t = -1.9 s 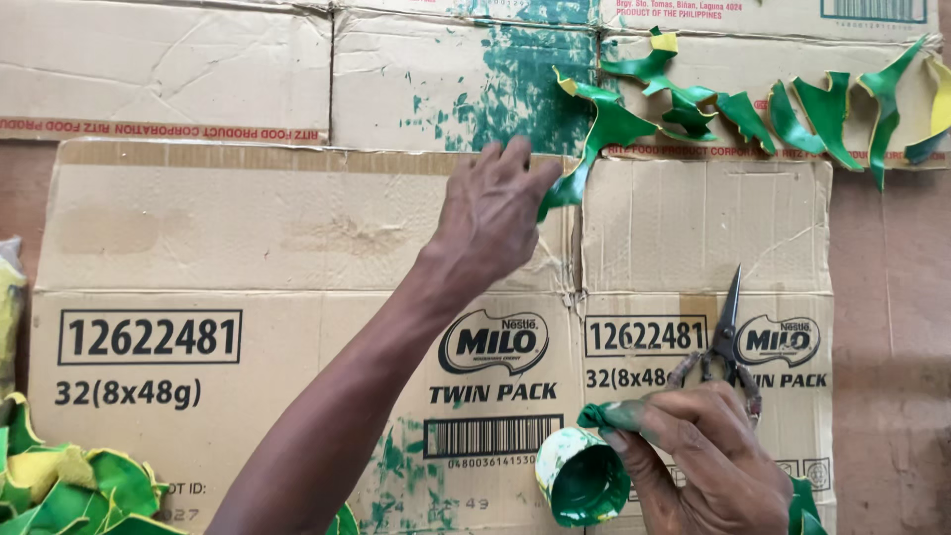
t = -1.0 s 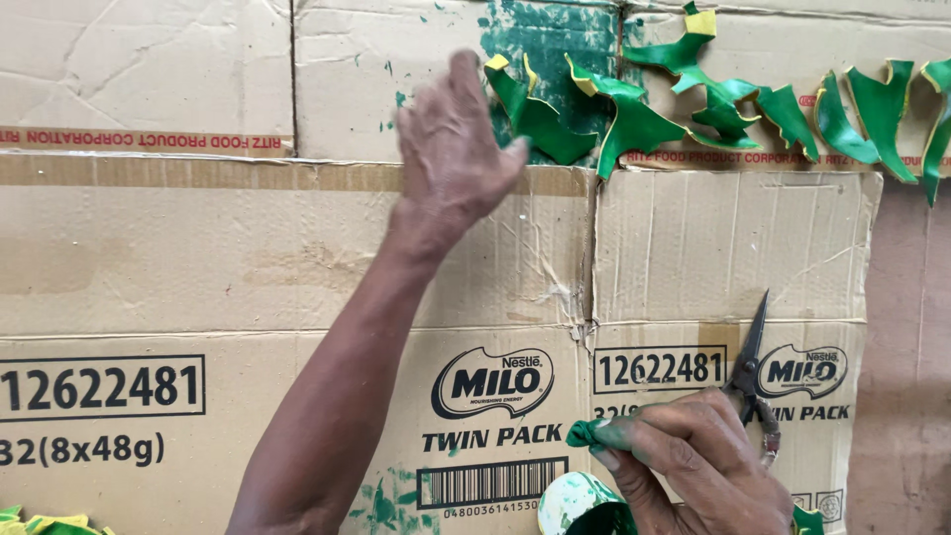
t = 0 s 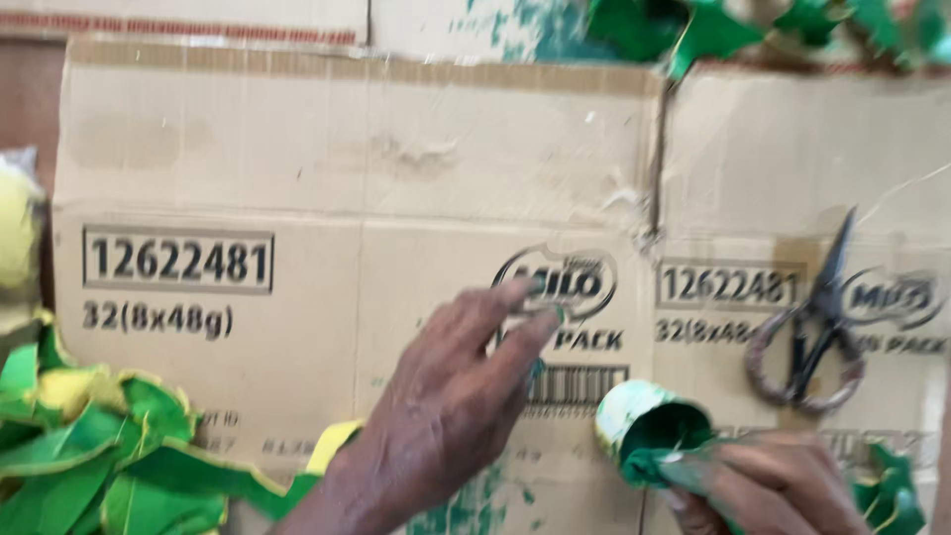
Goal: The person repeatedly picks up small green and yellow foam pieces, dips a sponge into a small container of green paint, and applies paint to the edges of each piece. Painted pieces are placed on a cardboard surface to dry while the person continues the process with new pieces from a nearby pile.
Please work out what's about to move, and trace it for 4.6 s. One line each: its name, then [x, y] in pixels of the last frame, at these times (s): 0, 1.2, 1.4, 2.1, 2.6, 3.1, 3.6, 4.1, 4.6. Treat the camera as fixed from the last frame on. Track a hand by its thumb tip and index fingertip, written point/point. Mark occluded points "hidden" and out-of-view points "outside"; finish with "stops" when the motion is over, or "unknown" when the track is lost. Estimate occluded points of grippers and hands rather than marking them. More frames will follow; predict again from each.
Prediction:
small green paint-soaked sponge: [645, 468] outside outside outside [614, 533] [473, 510] [471, 453] [477, 511] [510, 460]
short leaf-shaped green foam piece: hidden outside [462, 533] [472, 479] [456, 500] [457, 498] [456, 497] [458, 489] [457, 499]
left hand: [521, 372]/[550, 312] outside [447, 528]/[447, 500] [459, 474]/[456, 443] [426, 482]/[426, 464] [428, 498]/[430, 471] [439, 507]/[428, 468] [438, 505]/[430, 468] [439, 501]/[420, 468]
right hand: [668, 487]/[684, 455] outside outside [639, 442]/[642, 437] outside [485, 515]/[483, 512] [482, 462]/[480, 456] [485, 518]/[481, 511] [518, 468]/[519, 463]

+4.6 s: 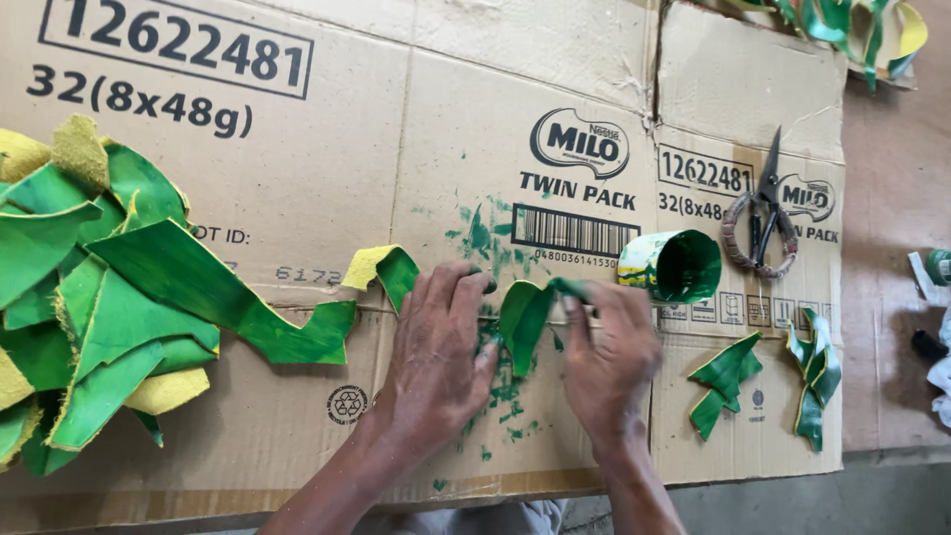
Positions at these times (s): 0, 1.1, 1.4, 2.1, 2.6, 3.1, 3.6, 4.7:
small green paint-soaked sponge: [563, 287] [502, 307] [511, 368] [559, 370] [557, 439] [574, 379] [662, 208] [678, 170]
short leaf-shaped green foam piece: [522, 321] [515, 349] [531, 332] [540, 344] [548, 338] [546, 294] [601, 97] outside
left hand: [489, 350]/[485, 280] [469, 348]/[479, 285] [471, 352]/[502, 289] [503, 384]/[522, 304] [515, 380]/[530, 296] [515, 348]/[524, 263] [571, 165]/[577, 80] outside
right hand: [571, 296]/[576, 282] [516, 310]/[515, 295] [539, 381]/[526, 360] [570, 394]/[570, 377] [571, 450]/[579, 433] [581, 387]/[600, 367] [681, 220]/[692, 190] [694, 178]/[710, 149]

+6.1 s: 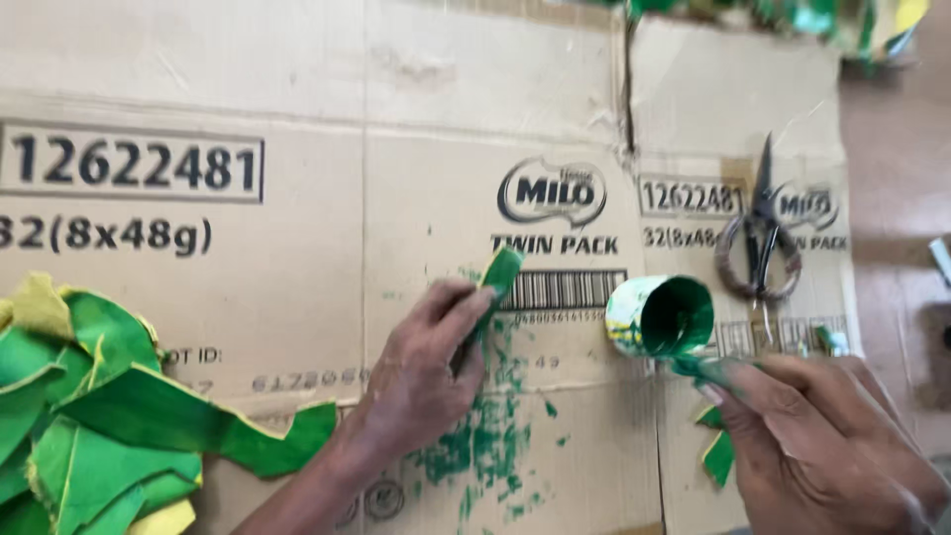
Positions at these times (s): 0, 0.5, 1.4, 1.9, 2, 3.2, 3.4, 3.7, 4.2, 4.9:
small green paint-soaked sponge: [685, 366] [679, 309] [686, 308] [691, 307] [694, 315] [513, 297] [507, 280] [490, 351] [495, 291] [486, 382]
curved green foam strip with yellow end: [495, 285] [510, 292] [493, 332] [487, 337] [486, 338] [494, 341] [488, 333] [495, 332] [486, 345] [491, 359]
left hand: [484, 344]/[492, 295] [487, 352]/[503, 288] [486, 392]/[493, 328] [477, 397]/[484, 338] [480, 396]/[489, 343] [467, 419]/[470, 356] [460, 411]/[466, 357] [461, 408]/[460, 363] [460, 414]/[450, 359] [434, 395]/[464, 327]
right hand: [721, 392]/[735, 360] [687, 314]/[682, 305] [680, 307]/[675, 300] [701, 309]/[696, 310] [715, 320]/[710, 309] [516, 309]/[522, 295] [512, 295]/[518, 281] [504, 365]/[503, 351] [499, 305]/[502, 292] [503, 393]/[486, 376]

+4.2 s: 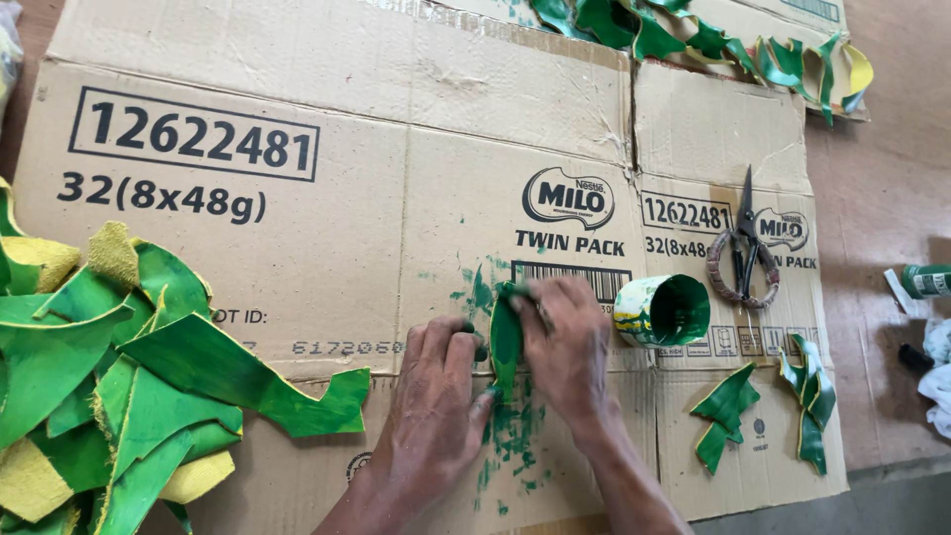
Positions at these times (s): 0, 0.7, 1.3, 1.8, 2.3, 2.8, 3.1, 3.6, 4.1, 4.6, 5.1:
small green paint-soaked sponge: [513, 290] [509, 369] [511, 410] [526, 429] [573, 491] [593, 501] [597, 503] [602, 444] [619, 237] [633, 184] [625, 179]
curved green foam strip with yellow end: [505, 339] [516, 350] [514, 355] [534, 318] [541, 333] [529, 325] [524, 321] [540, 302] [559, 139] [516, 42] [514, 56]
left hand: [485, 401]/[478, 346] [463, 381]/[493, 315] [456, 354]/[531, 291] [550, 350]/[532, 284] [522, 327]/[496, 247] [505, 364]/[487, 273] [450, 374]/[459, 270] [495, 333]/[514, 307] [531, 158]/[537, 131] [471, 19]/outside [524, 106]/[487, 13]
right hand: [515, 302]/[519, 291] [524, 381]/[510, 362] [538, 418]/[520, 397] [534, 436]/[530, 421] [585, 497]/[599, 486] [603, 507]/[622, 493] [606, 510]/[626, 496] [610, 453]/[630, 437] [631, 250]/[646, 219] [649, 199]/[658, 162] [639, 196]/[647, 160]

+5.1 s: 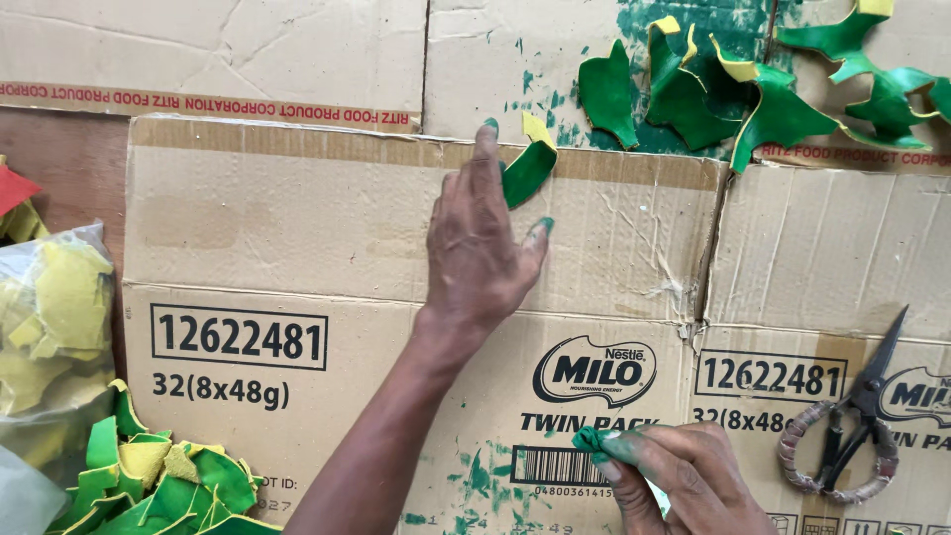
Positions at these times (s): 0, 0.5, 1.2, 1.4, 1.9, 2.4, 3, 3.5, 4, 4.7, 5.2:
small green paint-soaked sponge: [590, 440] [597, 426] [573, 462] [547, 485] [500, 524] outside outside outside [690, 519] outside outside
curved green foam strip with yellow end: [529, 166] [529, 101] hidden hidden hidden hidden hidden hidden hidden hidden hidden
long bent green foam strip: [276, 529] [276, 529] [276, 529] [276, 529] outside outside outside outside outside outside outside
small can of green paint: [659, 469] [659, 469] [659, 469] [659, 469] [659, 469] [659, 469] [659, 469] [659, 469] [659, 469] [708, 490] [686, 510]
left hand: [537, 232]/[482, 128] [555, 141]/[481, 57] [490, 380]/[483, 330] [433, 478]/[434, 431] outside outside outside/[384, 526] outside/[384, 520] [451, 516]/[453, 491] outside/[722, 489] outside
right hand: [604, 456]/[621, 434] [609, 441]/[627, 415] [587, 479]/[599, 458] [566, 500]/[571, 476] outside/[520, 526] outside outside outside [692, 531]/[691, 520] outside outside

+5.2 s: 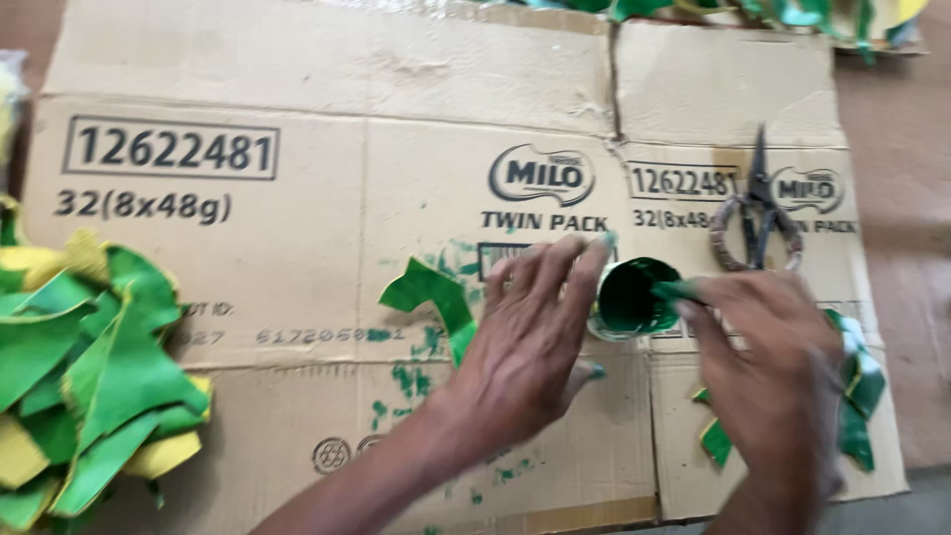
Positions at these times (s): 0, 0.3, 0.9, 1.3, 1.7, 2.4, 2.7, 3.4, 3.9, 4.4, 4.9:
small green paint-soaked sponge: [669, 291] [573, 363] [444, 349] [397, 299] [400, 285] [382, 284] [383, 277] [391, 347] [397, 426] [433, 308] [413, 358]
long bent green foam strip: [449, 305] [417, 353] [368, 350] [340, 342] [328, 336] [322, 350] [324, 348] [330, 375] [355, 381] [356, 379] [367, 379]
left hand: [581, 373]/[591, 259] [475, 434]/[463, 360] [426, 440]/[411, 361] [392, 417]/[396, 354] [389, 411]/[394, 352] [390, 411]/[396, 354] [389, 414]/[396, 355] [332, 330]/[331, 258] [352, 343]/[364, 267] [368, 328]/[363, 274] [368, 326]/[362, 277]
right hand: [689, 310]/[695, 284] [586, 372]/[591, 351] [459, 363]/[459, 342] [410, 307]/[402, 291] [405, 291]/[401, 281] [383, 285]/[377, 280] [384, 275]/[379, 271] [411, 347]/[397, 337] [412, 432]/[394, 419] [444, 317]/[436, 304] [428, 364]/[419, 351]

